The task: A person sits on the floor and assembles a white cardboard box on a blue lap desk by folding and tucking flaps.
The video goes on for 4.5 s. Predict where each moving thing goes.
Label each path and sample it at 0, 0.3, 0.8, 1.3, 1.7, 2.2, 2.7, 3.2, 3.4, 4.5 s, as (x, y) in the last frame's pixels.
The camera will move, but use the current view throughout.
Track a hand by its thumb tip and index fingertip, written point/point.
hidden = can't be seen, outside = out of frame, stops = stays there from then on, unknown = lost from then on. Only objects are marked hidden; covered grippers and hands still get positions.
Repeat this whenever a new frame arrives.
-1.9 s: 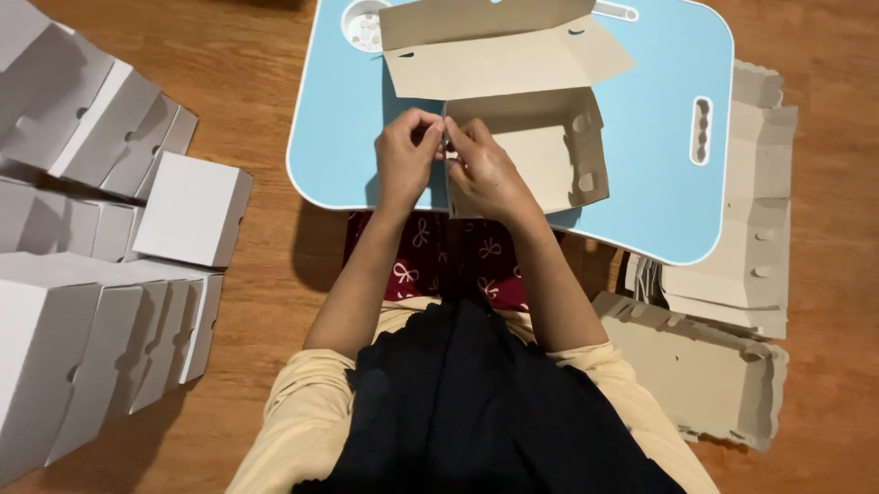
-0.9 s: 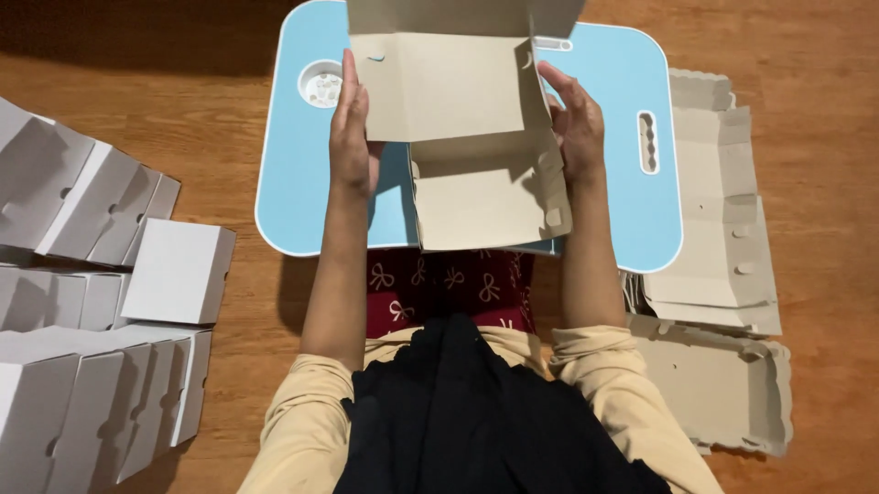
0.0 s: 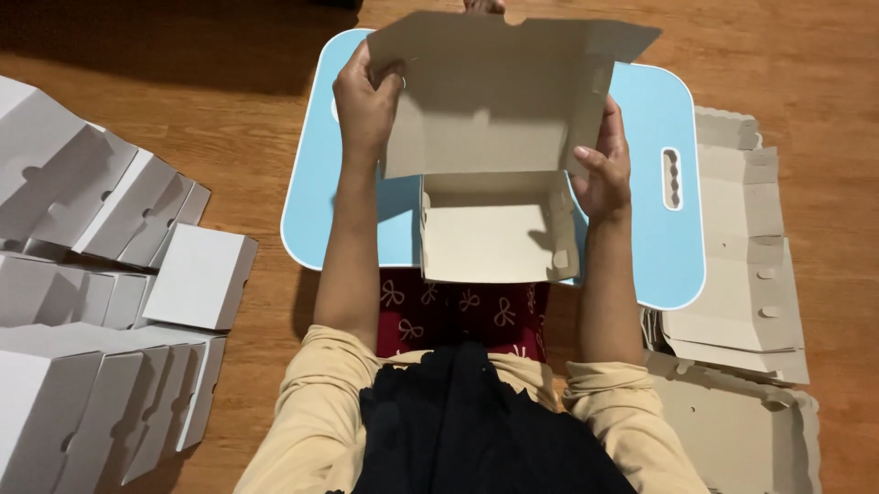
white cardboard box with brown interior: (494, 158) (500, 156) (503, 156) (505, 150) (511, 171) (507, 174) (504, 148) (508, 157) (527, 150) (491, 143)
left hand: (395, 73)/(403, 45) (409, 47)/(388, 61) (395, 18)/(385, 28) (430, 63)/(418, 37) (472, 100)/(463, 80) (463, 90)/(459, 88) (457, 123)/(455, 102) (458, 113)/(442, 90) (477, 135)/(455, 146) (536, 161)/(537, 154)
right hand: (579, 150)/(588, 92) (580, 151)/(594, 90) (577, 155)/(598, 90) (597, 144)/(594, 89) (565, 141)/(608, 94) (582, 115)/(582, 123) (592, 97)/(601, 81) (574, 149)/(643, 84) (601, 149)/(648, 101) (561, 187)/(592, 152)

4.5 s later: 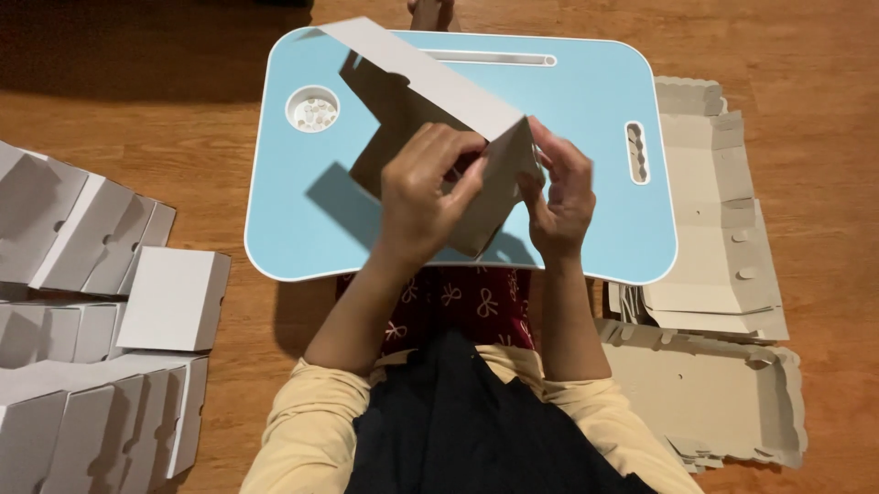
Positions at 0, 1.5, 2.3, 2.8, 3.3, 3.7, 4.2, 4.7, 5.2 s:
white cardboard box with brown interior: (439, 137) (432, 134) (434, 128) (435, 128) (425, 137) (434, 121) stops
left hand: (486, 152)/(485, 146) (500, 146)/(502, 134) (494, 145)/(493, 131) (509, 153)/(511, 137) (506, 155)/(512, 142) (500, 161)/(497, 131) (516, 145)/(512, 126) (513, 147)/(520, 133) (512, 149)/(525, 132)
right hand: (517, 175)/(545, 137) (513, 146)/(517, 155) (508, 143)/(508, 145) (520, 143)/(521, 142) (518, 154)/(518, 140) (500, 162)/(509, 135) (525, 149)/(527, 137) (539, 146)/(534, 137) (528, 151)/(525, 140)

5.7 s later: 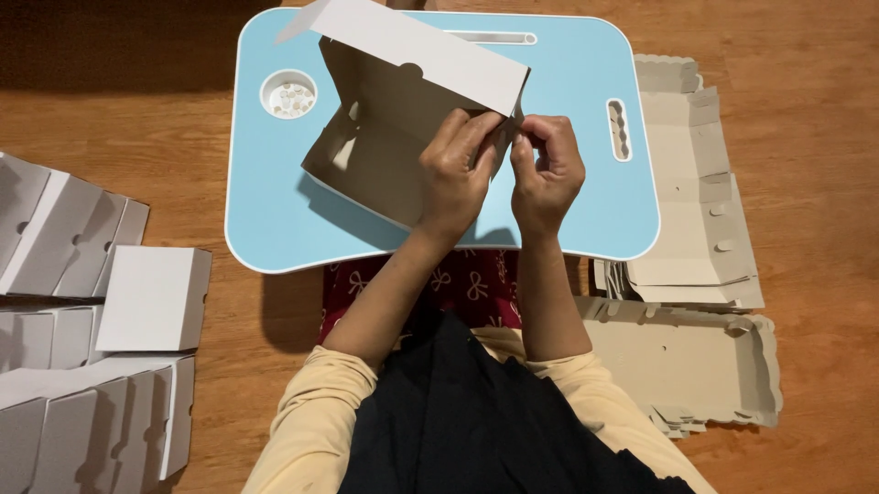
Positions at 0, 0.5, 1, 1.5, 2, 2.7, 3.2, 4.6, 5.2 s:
white cardboard box with brown interior: (412, 110) (416, 110) (417, 107) (408, 106) (462, 85) (449, 108) (457, 121) (470, 135) (483, 137)
left hand: (491, 135)/(504, 116) (493, 132)/(507, 119) (496, 134)/(504, 116) (497, 123)/(489, 111) (508, 148)/(519, 121) (379, 83)/(382, 62) (407, 100)/(396, 80) (422, 108)/(416, 94) (390, 96)/(396, 110)
right hand: (522, 131)/(517, 124) (521, 127)/(516, 122) (508, 132)/(509, 115) (515, 156)/(500, 127) (557, 126)/(560, 105) (457, 97)/(452, 40) (412, 99)/(370, 65) (418, 79)/(431, 109) (453, 118)/(440, 78)

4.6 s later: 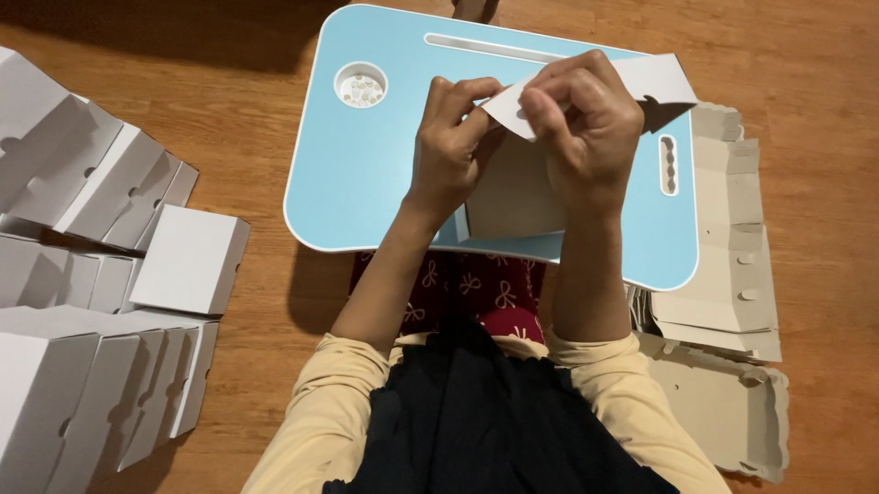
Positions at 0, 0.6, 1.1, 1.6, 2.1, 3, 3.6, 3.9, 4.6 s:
white cardboard box with brown interior: (556, 144) (567, 148) (583, 148) (586, 152) (588, 146) (590, 159) (590, 161) (585, 163) (561, 169)
left hand: (511, 113)/(507, 99) (485, 97)/(485, 111) (501, 121)/(493, 120) (506, 140)/(512, 132) (510, 140)/(512, 136) (510, 140)/(512, 142) (511, 143)/(505, 138) (511, 147)/(515, 143) (462, 119)/(474, 114)
right hand: (527, 84)/(528, 113) (540, 126)/(542, 86) (535, 150)/(547, 164) (531, 163)/(534, 150) (531, 162)/(533, 150) (543, 170)/(544, 207) (537, 150)/(540, 138) (517, 147)/(533, 127) (659, 222)/(650, 233)

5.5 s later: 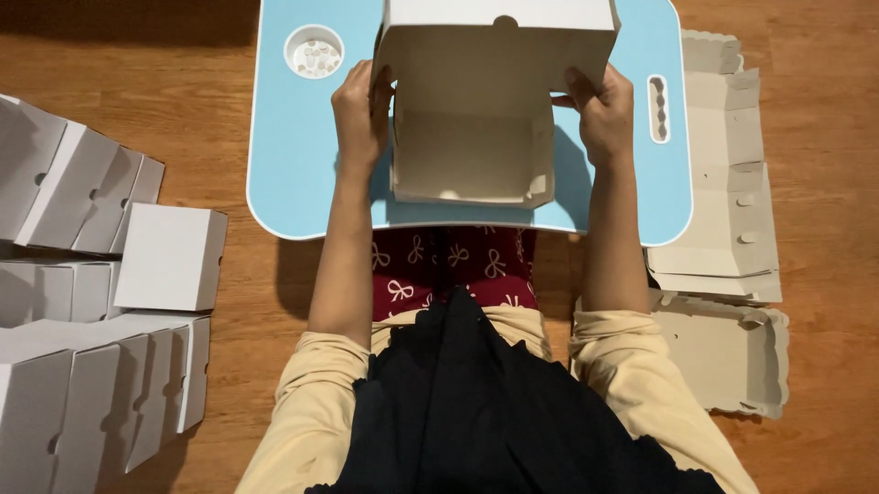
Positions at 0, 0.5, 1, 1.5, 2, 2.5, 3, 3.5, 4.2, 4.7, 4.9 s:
white cardboard box with brown interior: (483, 99) (477, 128) (470, 140) (472, 140) (486, 134) (501, 125) (511, 112) (527, 99) (538, 87) (507, 105) (494, 100)
left hand: (386, 69)/(389, 93) (371, 104)/(388, 60) (339, 147)/(336, 114) (391, 194)/(378, 177) (409, 196)/(394, 168) (440, 179)/(406, 151) (478, 173)/(462, 158) (502, 176)/(496, 148) (494, 161)/(509, 125) (428, 167)/(415, 138) (415, 157)/(388, 124)
right hand: (570, 69)/(562, 64) (548, 110)/(548, 78) (595, 173)/(614, 128) (500, 200)/(521, 154) (514, 192)/(526, 157) (523, 191)/(559, 148) (548, 194)/(599, 145) (575, 185)/(633, 132) (597, 165)/(649, 101) (550, 177)/(642, 106) (548, 178)/(617, 117)

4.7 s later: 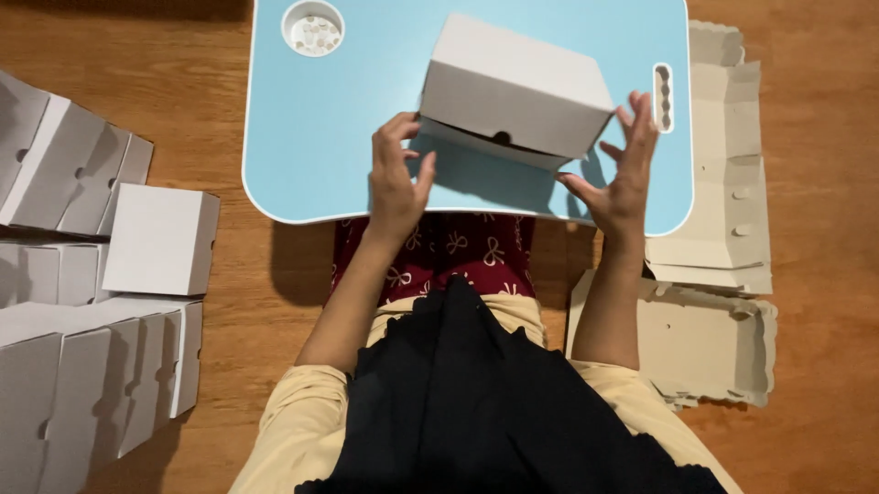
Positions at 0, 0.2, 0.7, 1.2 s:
left hand: (429, 154)/(418, 123) (417, 143)/(390, 107) (414, 139)/(420, 84) (467, 101)/(466, 46)
right hand: (554, 166)/(652, 95) (552, 167)/(625, 106) (571, 174)/(572, 116) (547, 115)/(554, 74)

